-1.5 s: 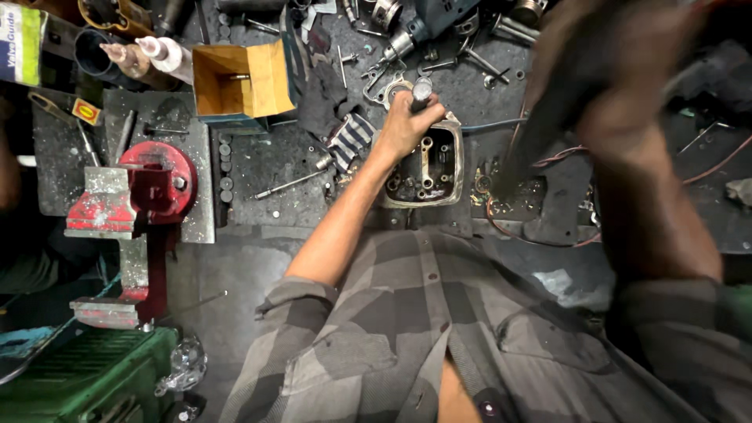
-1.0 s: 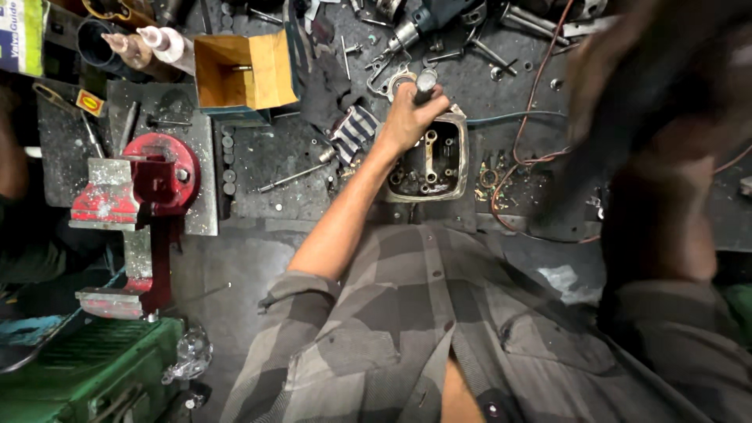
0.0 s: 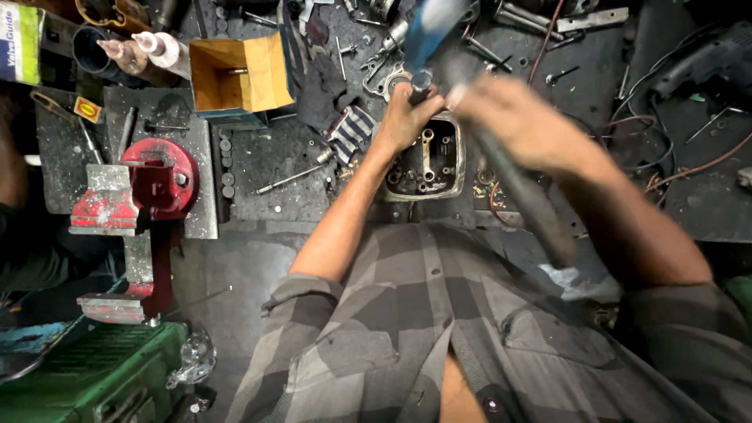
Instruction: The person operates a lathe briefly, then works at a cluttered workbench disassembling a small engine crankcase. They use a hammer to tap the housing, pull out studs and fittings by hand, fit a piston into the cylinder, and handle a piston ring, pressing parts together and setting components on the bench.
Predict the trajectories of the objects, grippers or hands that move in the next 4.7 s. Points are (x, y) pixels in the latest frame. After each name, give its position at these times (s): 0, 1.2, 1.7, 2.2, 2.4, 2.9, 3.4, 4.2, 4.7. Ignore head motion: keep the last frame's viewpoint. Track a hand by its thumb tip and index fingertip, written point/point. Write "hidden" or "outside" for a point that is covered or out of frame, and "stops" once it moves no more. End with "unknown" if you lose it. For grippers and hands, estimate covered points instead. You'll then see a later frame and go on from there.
aluminium cylinder head: (423, 160) (423, 160) (423, 160) (423, 160) (423, 160) (423, 160) (428, 169) (457, 173) (429, 204)
blue-headed hammer: (482, 123) (529, 207) stops
steel punch rod: (419, 88) (358, 64) stops
small engine valve: hidden (519, 96) (457, 99) (425, 123) (419, 132) (415, 148) (426, 127) (520, 97) (458, 196)
left hand: (440, 99)/(427, 112) (388, 101)/(386, 86) (337, 158)/(335, 151) (363, 145)/(360, 136) (366, 147)/(364, 137) (370, 147)/(368, 137) (413, 131)/(411, 113) (440, 222)/(454, 214) (427, 250)/(381, 206)
right hand: (459, 89)/(462, 116) (500, 99)/(523, 82) (451, 111)/(467, 96) (423, 133)/(436, 106) (423, 135)/(430, 109) (414, 156)/(418, 141) (417, 131)/(431, 101) (543, 99)/(567, 91) (473, 188)/(482, 170)

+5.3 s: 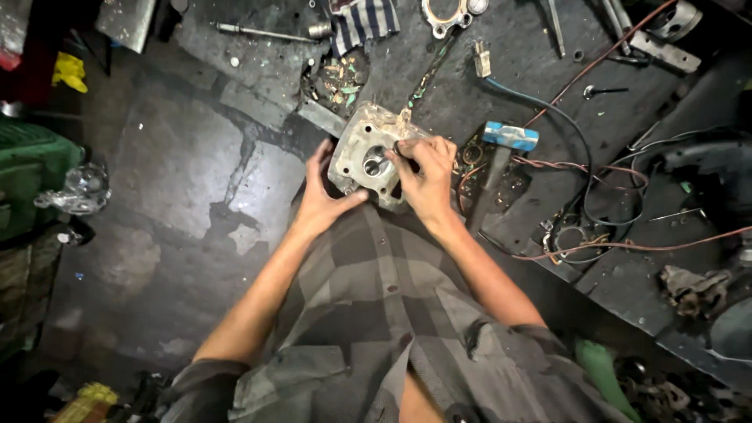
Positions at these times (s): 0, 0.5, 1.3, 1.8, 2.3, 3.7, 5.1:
aluminium cylinder head: (378, 157) (379, 158) (385, 157) (385, 155) (389, 146) stops
left hand: (365, 191)/(331, 144) (353, 182)/(356, 166) (358, 179)/(359, 163) (357, 178)/(360, 162) (364, 167)/(364, 151) stops
right hand: (388, 156)/(403, 154) (383, 187)/(376, 164) (374, 192)/(373, 166) (372, 189)/(371, 169) (377, 171)/(377, 159) (374, 164)/(380, 147) (371, 173)/(376, 153)

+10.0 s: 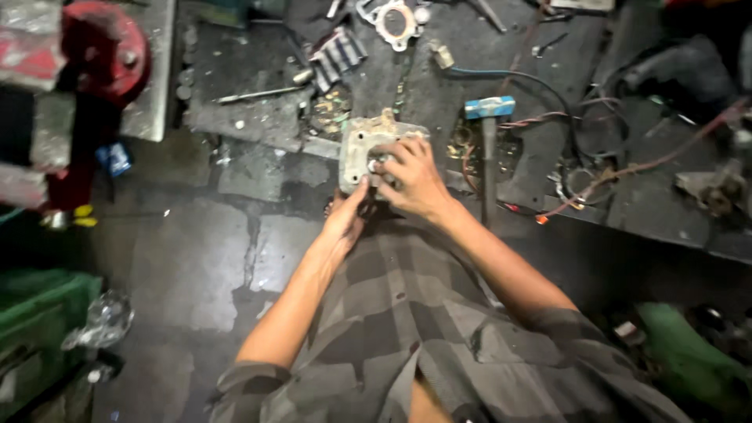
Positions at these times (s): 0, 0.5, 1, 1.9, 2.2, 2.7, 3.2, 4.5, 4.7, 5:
right hand: (381, 181)/(383, 168) (379, 184)/(385, 171) (378, 179)/(382, 166) (381, 177)/(386, 159) (382, 176)/(386, 160) (377, 179)/(379, 164) (668, 18)/(675, 18) (388, 181)/(377, 162) (380, 184)/(376, 164) (382, 185)/(376, 160)

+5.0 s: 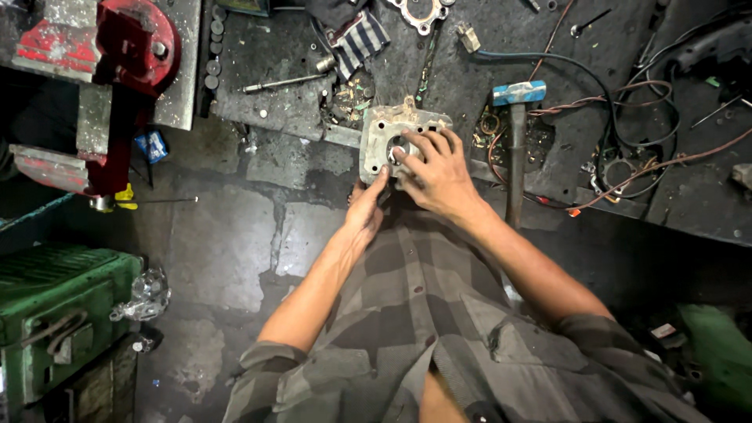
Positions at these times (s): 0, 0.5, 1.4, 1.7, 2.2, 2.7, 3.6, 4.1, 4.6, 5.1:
aluminium cylinder head: (404, 146) (403, 143) (400, 140) (400, 138) (402, 139) (418, 126) (427, 102) (423, 104) (423, 101) (428, 98)
left hand: (385, 171)/(376, 162) (382, 168)/(377, 161) (381, 164)/(373, 156) (379, 166)/(374, 159) (381, 165)/(376, 155) (405, 164)/(421, 163) (428, 143)/(395, 69) (428, 139)/(393, 73) (429, 129)/(393, 70) (443, 136)/(398, 66)
right hand: (403, 178)/(398, 152) (398, 181)/(394, 151) (394, 173)/(391, 149) (395, 174)/(391, 146) (396, 168)/(393, 145) (422, 115)/(423, 106) (440, 57)/(440, 65) (421, 71)/(423, 64) (423, 62)/(426, 36) (428, 55)/(425, 41)

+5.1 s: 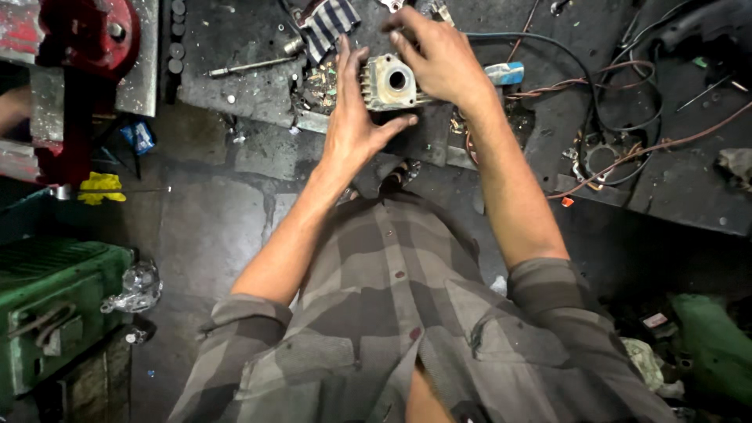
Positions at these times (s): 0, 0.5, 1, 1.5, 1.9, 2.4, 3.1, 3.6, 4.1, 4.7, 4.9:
left hand: (413, 123)/(362, 49) (404, 115)/(360, 51) (406, 121)/(363, 52) (402, 113)/(362, 48) (406, 112)/(362, 47) (413, 121)/(359, 49) (408, 125)/(361, 57) (396, 120)/(359, 65) (400, 119)/(362, 66) (415, 130)/(366, 58) (407, 122)/(364, 60)
right hand: (393, 37)/(390, 22) (391, 42)/(390, 31) (398, 39)/(393, 33) (396, 30)/(395, 19) (398, 26)/(394, 10) (395, 30)/(389, 24) (394, 38)/(391, 38) (393, 46)/(392, 39) (395, 50)/(391, 29) (396, 43)/(391, 35) (397, 45)/(392, 37)

